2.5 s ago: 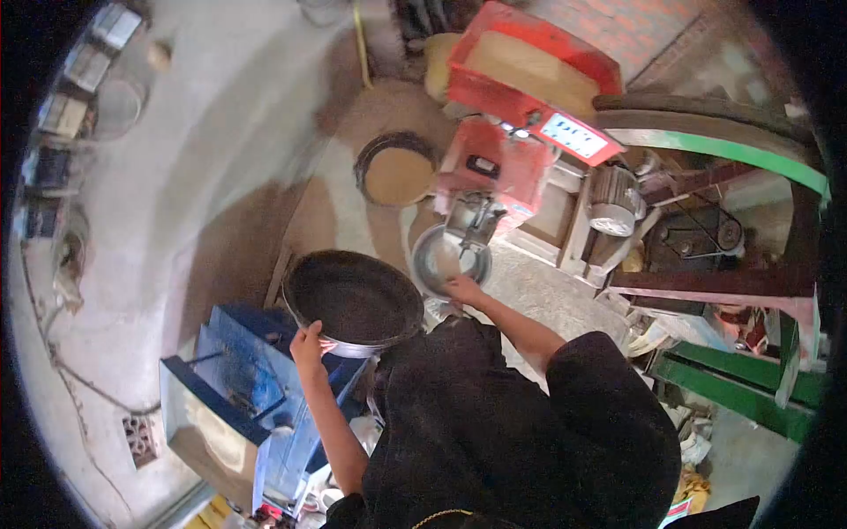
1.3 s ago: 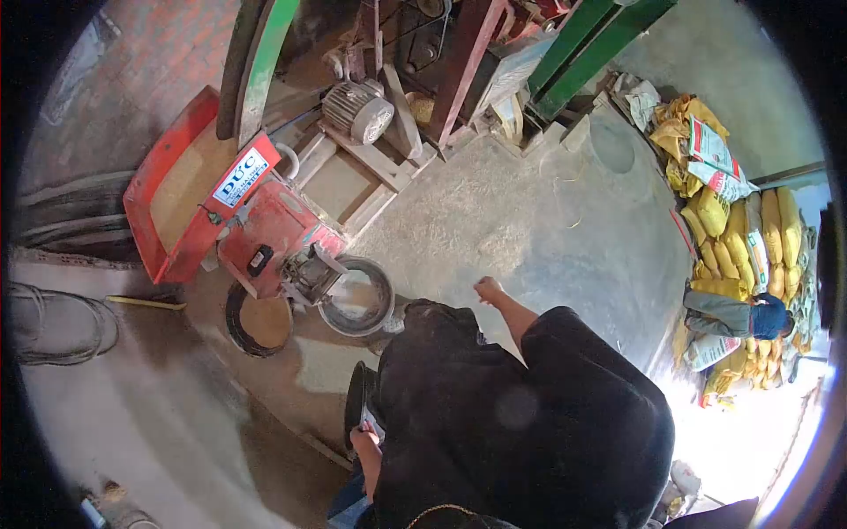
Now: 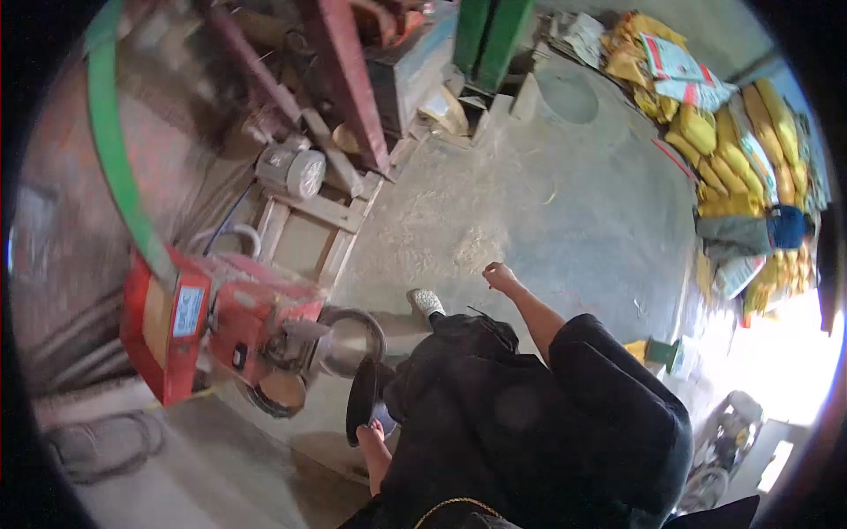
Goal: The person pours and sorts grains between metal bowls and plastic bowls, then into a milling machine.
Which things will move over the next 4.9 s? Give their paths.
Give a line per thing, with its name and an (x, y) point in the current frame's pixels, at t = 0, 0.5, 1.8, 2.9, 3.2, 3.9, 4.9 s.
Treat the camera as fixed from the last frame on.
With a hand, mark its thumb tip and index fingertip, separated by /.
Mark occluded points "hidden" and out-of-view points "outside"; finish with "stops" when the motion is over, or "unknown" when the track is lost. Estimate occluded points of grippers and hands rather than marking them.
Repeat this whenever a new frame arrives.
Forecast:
black plastic bowl: (367, 399) (439, 265) (798, 249) (788, 306) (765, 374) (441, 417) (349, 347)
left hand: (376, 421)/(370, 431) (420, 292)/(416, 293) (801, 205)/(799, 190) (810, 298)/(811, 295) (796, 351)/(800, 353) (475, 485)/(485, 485) (371, 365)/(378, 367)
right hand: (481, 274)/(483, 272) (547, 308)/(543, 311) (568, 353)/(561, 351) (784, 335)/(775, 355) (731, 317)/(708, 358) (415, 352)/(412, 355) (375, 322)/(374, 322)

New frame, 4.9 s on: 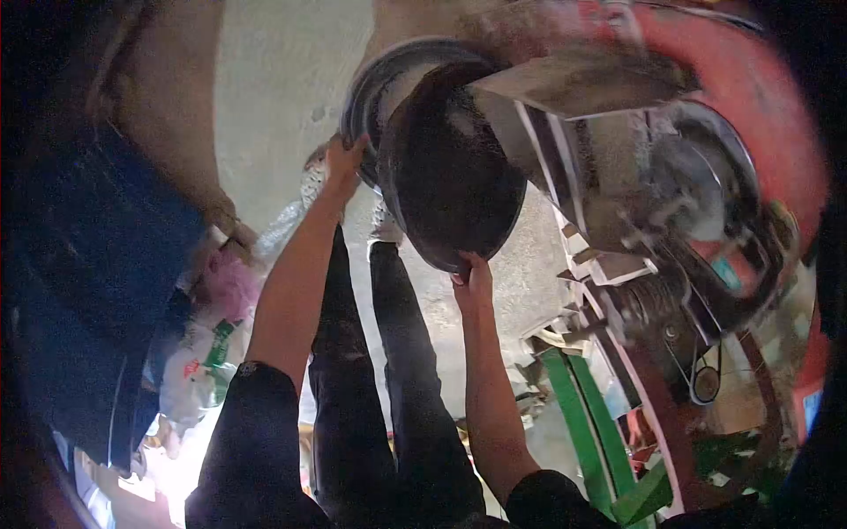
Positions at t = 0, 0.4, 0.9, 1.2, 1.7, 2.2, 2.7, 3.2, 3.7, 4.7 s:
black plastic bowl: (453, 169) (459, 165) (441, 118) stops
shiny metal bowl: (394, 99) (397, 128) (273, 185) (262, 236) (267, 508) hidden hidden hidden hidden (447, 170)
left hand: (361, 135)/(347, 139) (350, 169)/(347, 155) (241, 266)/(235, 254) (234, 344)/(219, 324) outside unknown
right hand: (464, 253)/(467, 252) (473, 254)/(473, 248) (449, 183)/(451, 179) (441, 194)/(436, 194) outside/(511, 507) unknown

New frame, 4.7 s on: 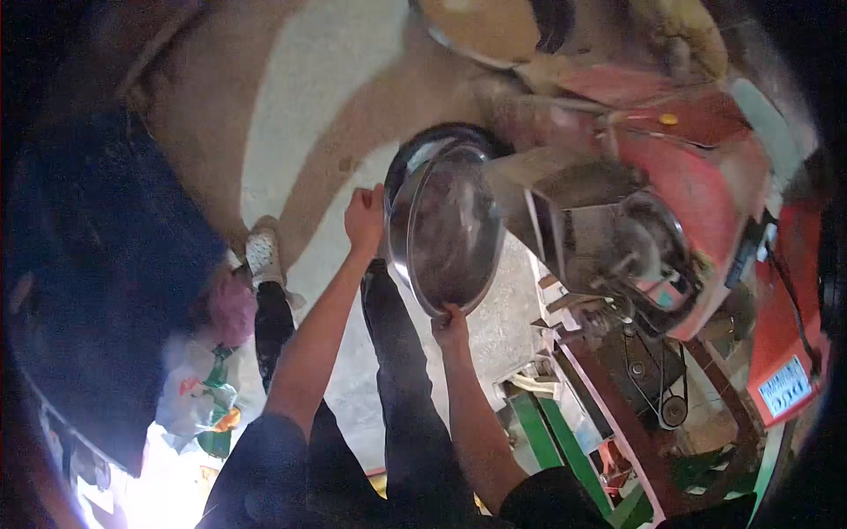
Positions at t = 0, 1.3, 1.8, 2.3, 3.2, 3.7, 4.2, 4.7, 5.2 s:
black plastic bowl: (434, 148) (237, 250) (253, 488) hidden hidden hidden hidden hidden hidden
shiny metal bowl: (450, 231) (441, 190) (456, 204) stops
left hand: (389, 190)/(381, 199) (188, 323)/(181, 309) (183, 511)/(169, 491) unknown
right hand: (446, 306)/(448, 309) (459, 255)/(456, 256) (449, 492)/(483, 408) unknown

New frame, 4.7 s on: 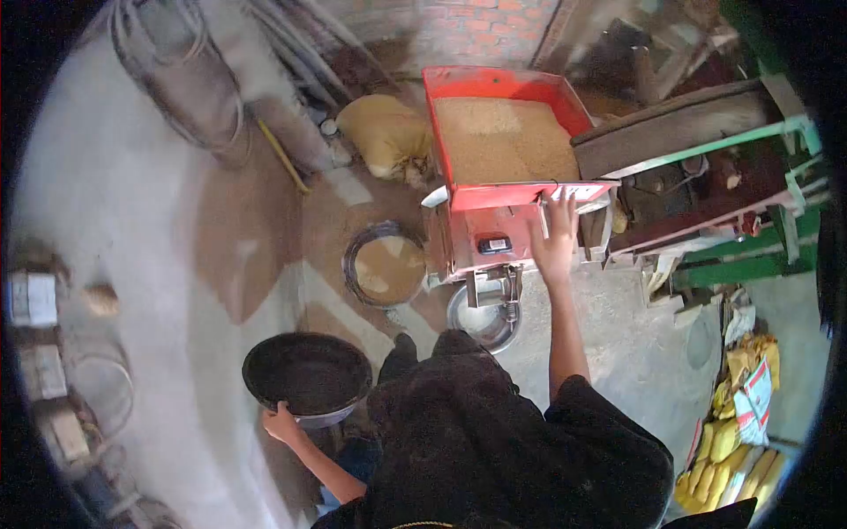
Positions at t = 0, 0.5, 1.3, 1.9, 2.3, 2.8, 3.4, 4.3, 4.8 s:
black plastic bowl: (307, 377) (287, 312) (329, 277) (330, 260) (335, 245) (337, 263) (332, 269) (337, 255) (337, 259)
left hand: (282, 403)/(280, 414) (252, 334)/(253, 343) (291, 306)/(290, 311) (291, 284)/(290, 290) (295, 271)/(293, 277) (299, 291)/(301, 297) (302, 301)/(301, 308) (305, 288)/(301, 293) (304, 291)/(300, 297)
right hand: (536, 217)/(550, 196) (536, 185)/(539, 174) (511, 134)/(525, 123) (491, 148)/(494, 156) (491, 120)/(479, 131) (507, 87)/(501, 88) (487, 148)/(494, 149) (509, 86)/(499, 84) (511, 130)/(522, 125)

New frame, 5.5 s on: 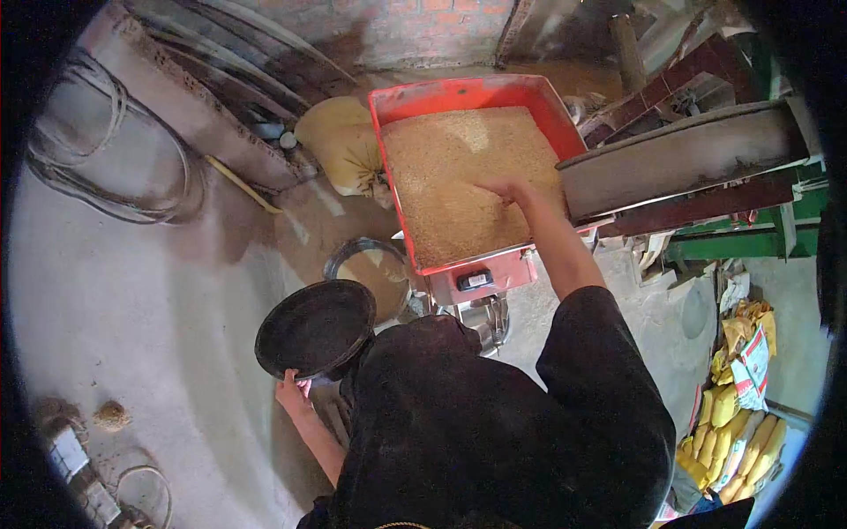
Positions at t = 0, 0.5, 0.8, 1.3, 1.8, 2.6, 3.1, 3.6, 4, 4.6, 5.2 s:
black plastic bowl: (315, 329) (319, 326) (321, 322) (319, 304) (324, 344) (410, 359) (454, 391) (448, 367) (457, 328) (452, 325) (460, 313)
left hand: (292, 370)/(290, 377) (290, 361)/(292, 367) (290, 355)/(285, 367) (281, 338)/(273, 347) (290, 358)/(279, 362) (397, 390)/(391, 390) (438, 400)/(436, 400) (430, 363)/(426, 360) (433, 333)/(430, 332) (435, 313)/(431, 309) (443, 327)/(445, 324)
right hand: (464, 186)/(465, 197) (496, 112)/(474, 115) (500, 133)/(492, 130) (495, 181)/(495, 180) (427, 283)/(452, 257) (508, 434)/(507, 430) (495, 434)/(474, 428) (454, 395)/(454, 393) (463, 363)/(468, 361) (469, 365)/(474, 361) (505, 354)/(501, 353)

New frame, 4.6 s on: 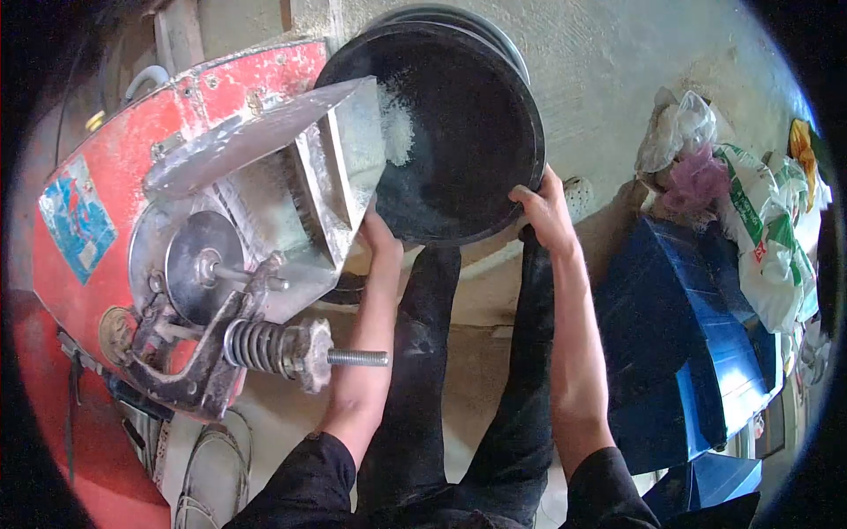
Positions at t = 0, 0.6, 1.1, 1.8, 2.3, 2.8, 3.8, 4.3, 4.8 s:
black plastic bowl: (431, 135) (414, 106) (407, 104) (410, 91) (401, 48) (401, 48) (401, 48) hidden hidden
shiny metal bowl: (453, 17) (453, 17) (506, 114) (615, 191) (625, 223) (676, 443) hidden outside outside
left hand: (371, 196)/(368, 191) (399, 197)/(399, 186) (404, 193)/(404, 178) (419, 163)/(421, 163) (481, 223)/(485, 206) outside unknown
right hand: (516, 192)/(513, 166) (540, 72)/(536, 70) (521, 151)/(522, 156) (624, 259)/(623, 264) (619, 320)/(620, 306) (597, 514)/(610, 492) outside outside unknown

